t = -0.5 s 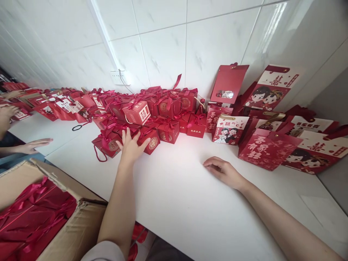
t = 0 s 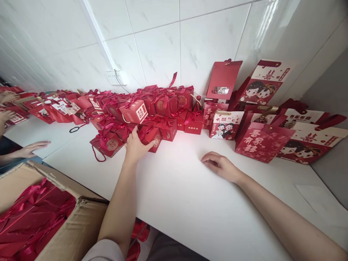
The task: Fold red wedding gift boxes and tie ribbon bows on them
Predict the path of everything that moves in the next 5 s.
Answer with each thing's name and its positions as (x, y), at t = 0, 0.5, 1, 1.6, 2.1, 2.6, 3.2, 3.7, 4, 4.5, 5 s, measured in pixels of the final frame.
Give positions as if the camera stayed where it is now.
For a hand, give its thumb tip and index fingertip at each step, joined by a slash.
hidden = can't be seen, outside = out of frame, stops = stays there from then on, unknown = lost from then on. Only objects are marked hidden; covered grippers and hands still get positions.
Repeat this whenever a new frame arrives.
small red gift box with ribbon bow: (151, 138) (206, 185) (217, 192) (205, 163) (200, 162) (201, 166) (200, 175) (195, 171) (195, 170) (196, 172) (197, 174)
left hand: (155, 142)/(138, 127) (180, 159)/(181, 149) (207, 199)/(221, 164) (201, 162)/(196, 159) (199, 158)/(193, 165) (199, 159)/(196, 169) (201, 168)/(195, 175) (197, 150)/(195, 161) (202, 160)/(191, 163) (202, 169)/(196, 158) (201, 172)/(199, 167)
right hand: (206, 163)/(202, 164) (209, 154)/(206, 154) (239, 136)/(231, 134) (227, 167)/(223, 166) (200, 187)/(199, 181) (206, 173)/(197, 169) (215, 154)/(216, 155) (205, 184)/(196, 184) (206, 190)/(200, 196) (213, 166)/(216, 167) (212, 163)/(214, 167)

